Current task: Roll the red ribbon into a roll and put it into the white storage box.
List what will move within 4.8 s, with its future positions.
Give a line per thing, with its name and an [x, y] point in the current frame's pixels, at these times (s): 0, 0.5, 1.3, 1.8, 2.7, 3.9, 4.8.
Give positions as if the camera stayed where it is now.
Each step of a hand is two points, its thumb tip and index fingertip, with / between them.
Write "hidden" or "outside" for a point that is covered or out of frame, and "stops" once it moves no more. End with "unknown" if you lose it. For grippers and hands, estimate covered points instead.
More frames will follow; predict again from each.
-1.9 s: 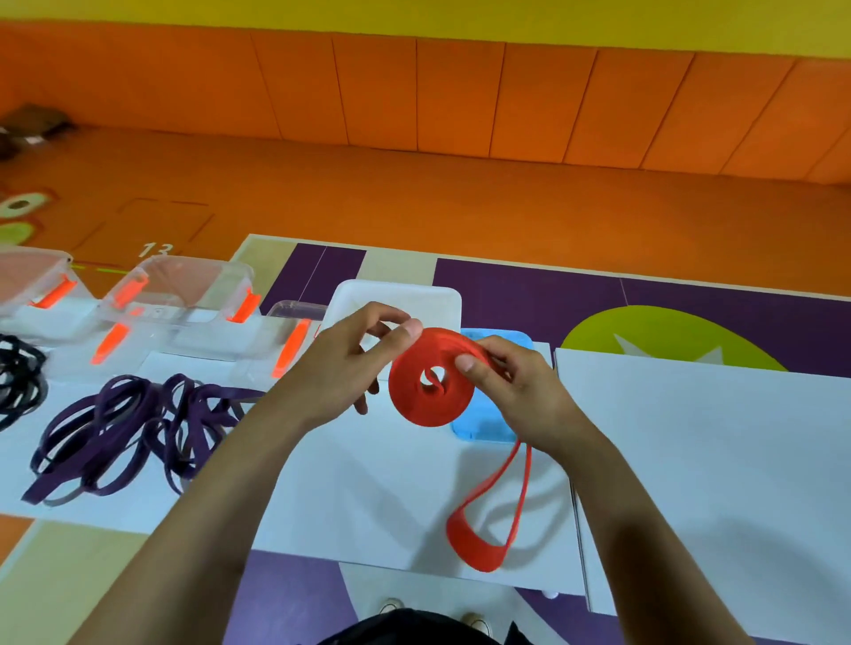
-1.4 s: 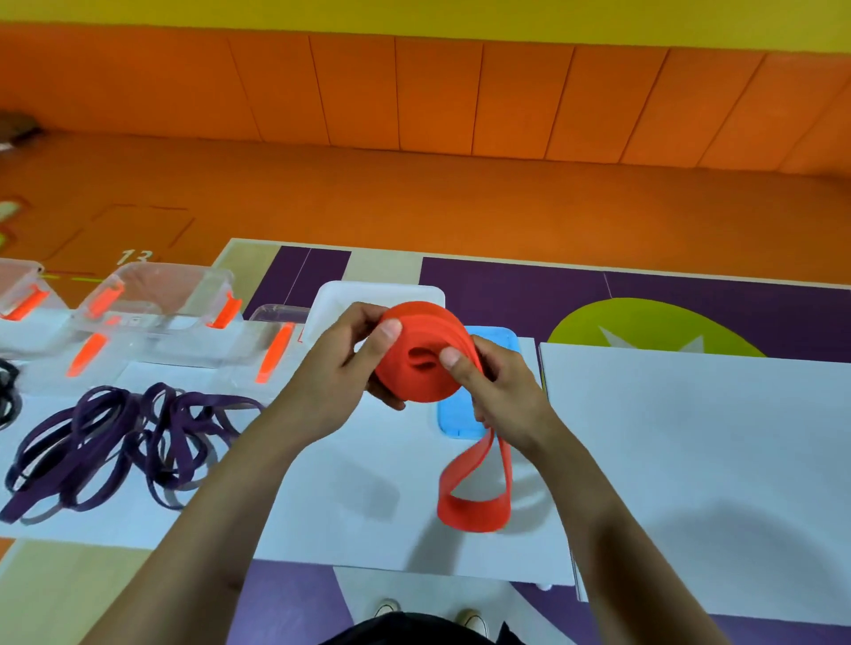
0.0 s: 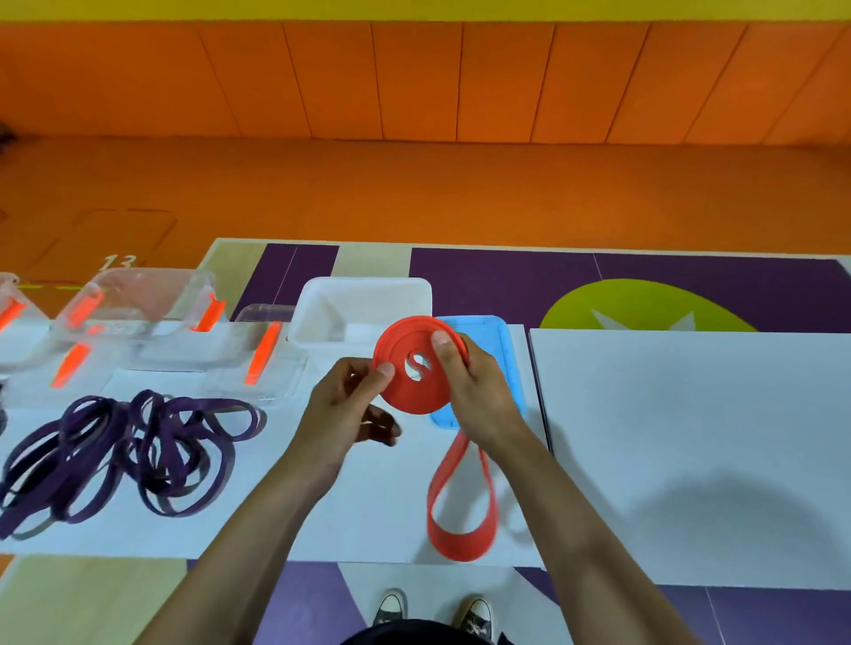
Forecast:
red ribbon: [419, 370] [433, 401] [430, 422] [416, 385] [385, 362] [370, 331] [370, 332]
left hand: [394, 362]/[388, 374] [415, 376]/[408, 377] [410, 376]/[411, 389] [379, 362]/[386, 375] [349, 363]/[343, 360] [353, 338]/[348, 347] [267, 426]/[268, 403]
right hand: [439, 330]/[422, 339] [432, 361]/[437, 358] [425, 395]/[423, 375] [445, 375]/[452, 359] [399, 352]/[412, 343] [367, 326]/[386, 327] [312, 395]/[309, 369]

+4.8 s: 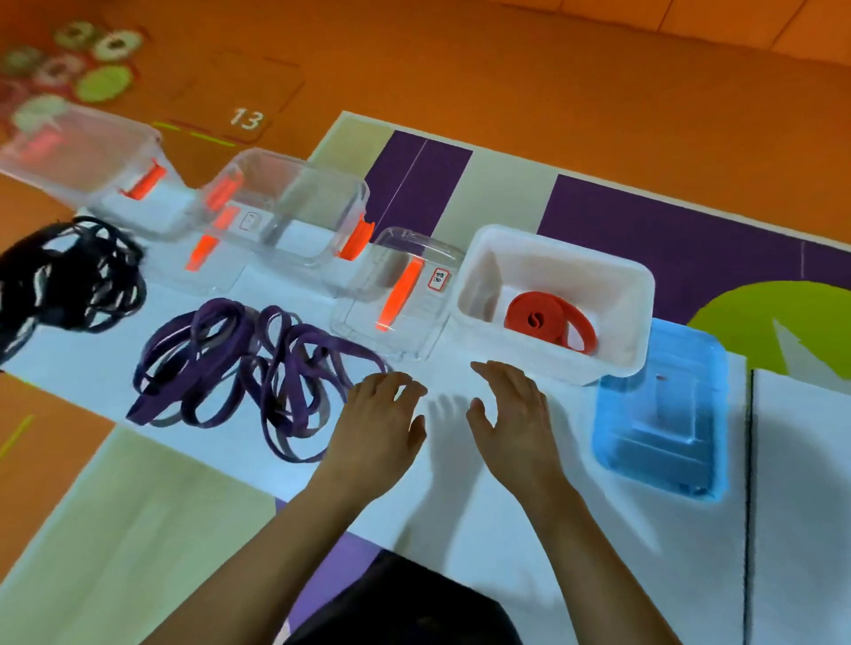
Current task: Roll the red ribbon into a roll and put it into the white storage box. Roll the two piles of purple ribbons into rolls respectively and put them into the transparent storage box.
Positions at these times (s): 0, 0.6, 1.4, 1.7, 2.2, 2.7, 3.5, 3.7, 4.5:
purple ribbon: [303, 376] [303, 376] [285, 379] [228, 393] [201, 364] [246, 346] [293, 361] [286, 384] [183, 396]
left hand: [414, 426]/[418, 395] [242, 426]/[252, 405] [198, 435]/[216, 415] [192, 397]/[213, 352] [138, 292]/[168, 292] [103, 237]/[108, 252] [96, 274]/[111, 270] [84, 274]/[93, 267] [54, 275]/[71, 295]
right hand: [475, 404]/[476, 366] [301, 410]/[303, 382] [297, 410]/[300, 414] [196, 349]/[198, 352] [84, 267]/[109, 248] [243, 440]/[251, 434] [367, 303]/[364, 322] [387, 400]/[391, 382] [114, 305]/[99, 333]

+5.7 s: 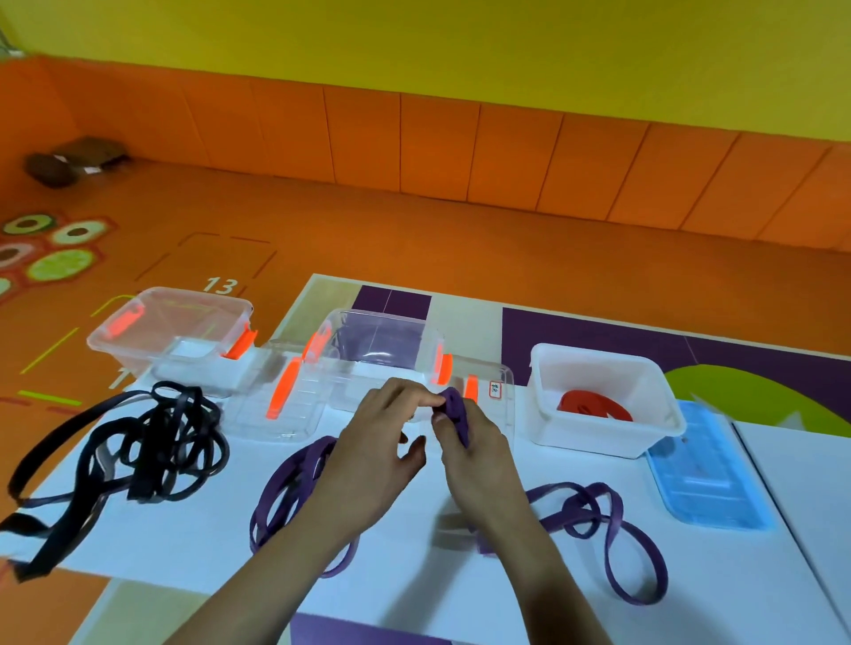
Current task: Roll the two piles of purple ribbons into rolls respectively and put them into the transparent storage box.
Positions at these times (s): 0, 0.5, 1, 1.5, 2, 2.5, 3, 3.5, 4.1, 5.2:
purple ribbon: [455, 419] [414, 437] [419, 440] [424, 428] [424, 452] [436, 430] [439, 451] [452, 436] [459, 453] [455, 433]
left hand: [419, 439]/[443, 404] [413, 437]/[415, 420] [422, 443]/[424, 431] [418, 434]/[425, 421] [424, 453]/[429, 443] [434, 435]/[436, 424] [423, 458]/[433, 432] [435, 455]/[438, 431] [439, 458]/[447, 437] [427, 433]/[435, 416]
right hand: [439, 412]/[431, 422] [409, 448]/[406, 392] [419, 452]/[416, 422] [413, 450]/[417, 411] [421, 466]/[425, 389] [408, 451]/[450, 400] [431, 470]/[425, 401] [455, 442]/[451, 424] [459, 461]/[457, 437] [465, 453]/[463, 428]

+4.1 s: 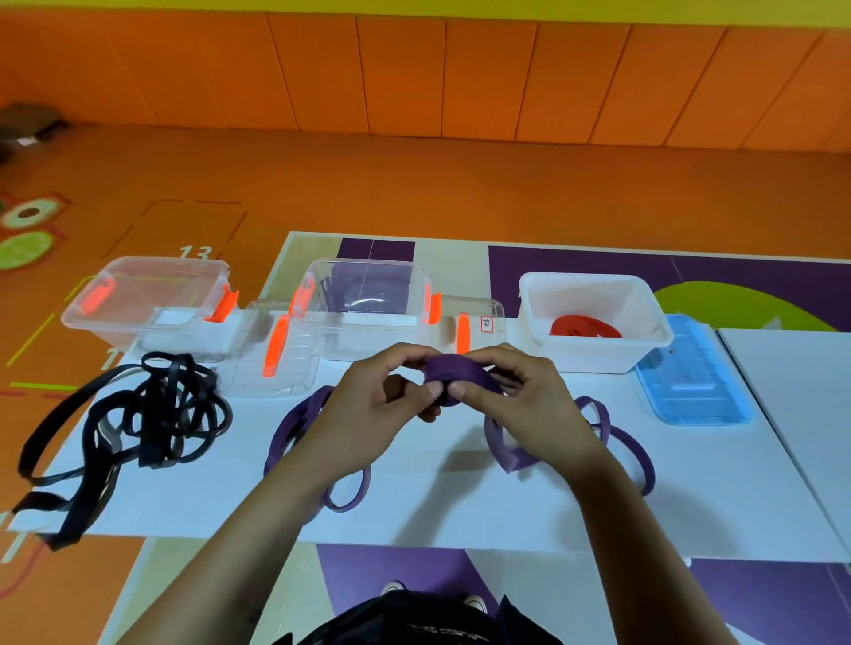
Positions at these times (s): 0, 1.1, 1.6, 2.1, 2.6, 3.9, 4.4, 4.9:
purple ribbon: [455, 378] [448, 360] [457, 394] [447, 376] [456, 395] [450, 385] [440, 374] [445, 371]
left hand: [435, 385]/[441, 365] [420, 362]/[427, 346] [429, 407]/[437, 390] [430, 379]/[430, 362] [446, 409]/[440, 381] [433, 378]/[438, 366] [420, 379]/[420, 365] [432, 373]/[431, 356]
right hand: [455, 386]/[451, 363] [460, 377]/[456, 355] [468, 408]/[461, 380] [467, 403]/[460, 382] [465, 411]/[455, 387] [464, 385]/[458, 367] stops

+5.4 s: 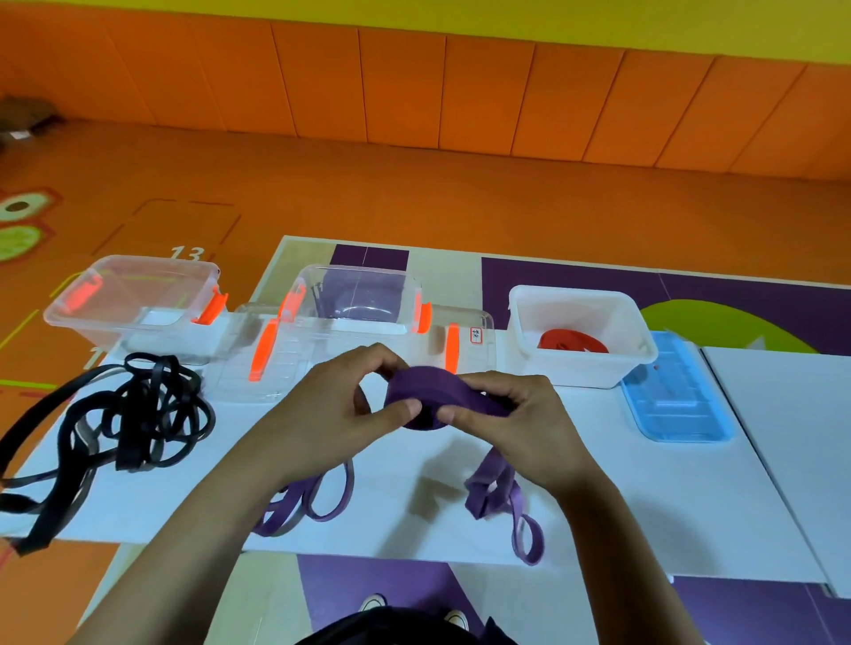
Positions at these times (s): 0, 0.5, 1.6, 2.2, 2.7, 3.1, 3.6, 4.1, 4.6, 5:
purple ribbon: [429, 396] [431, 386] [420, 358] [422, 393] [436, 353] [427, 370] [431, 337] [425, 374] [427, 355] [422, 377]
left hand: [415, 403]/[415, 381] [411, 380]/[414, 369] [402, 357]/[395, 337] [409, 378]/[414, 365] [401, 348]/[408, 340] [413, 358]/[410, 353] [405, 344]/[412, 341] [410, 358]/[412, 329] [401, 340]/[395, 330] [411, 348]/[413, 335]
right hand: [444, 411]/[441, 387] [453, 395]/[452, 378] [447, 374]/[443, 369] [443, 390]/[441, 383] [469, 350]/[460, 371] [454, 360]/[453, 372] [476, 336]/[455, 346] [454, 365]/[444, 361] [451, 372]/[450, 366] [448, 387]/[452, 388]

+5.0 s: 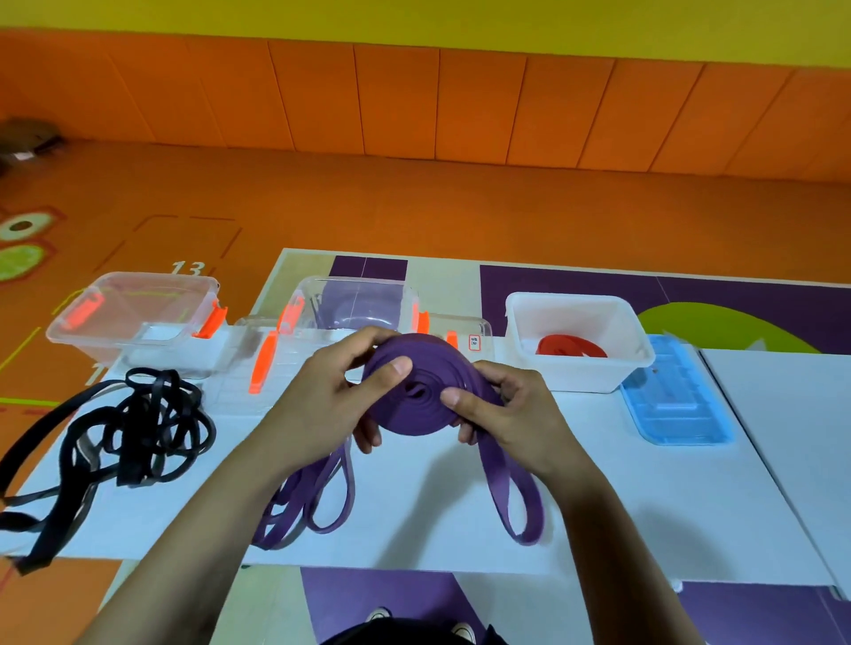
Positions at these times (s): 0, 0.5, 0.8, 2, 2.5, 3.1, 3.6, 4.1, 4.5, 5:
purple ribbon: [416, 386] [335, 323] [318, 329] [403, 386] [419, 407] [426, 386] [422, 451] [436, 392] [407, 396] [341, 333]
left hand: [405, 357]/[407, 344] [307, 301]/[309, 294] [287, 311]/[288, 306] [392, 368]/[395, 354] [403, 379]/[393, 391] [387, 352]/[392, 368] [427, 408]/[420, 415] [401, 370]/[406, 387] [370, 386]/[378, 404] [300, 336]/[321, 329]
right hand: [443, 395]/[447, 396] [472, 435]/[479, 429] [496, 426]/[492, 431] [441, 365]/[425, 358] [447, 395]/[439, 385] [452, 386]/[443, 389] [442, 419]/[438, 413] [486, 382]/[464, 376] [451, 386]/[451, 383] [368, 343]/[365, 327]

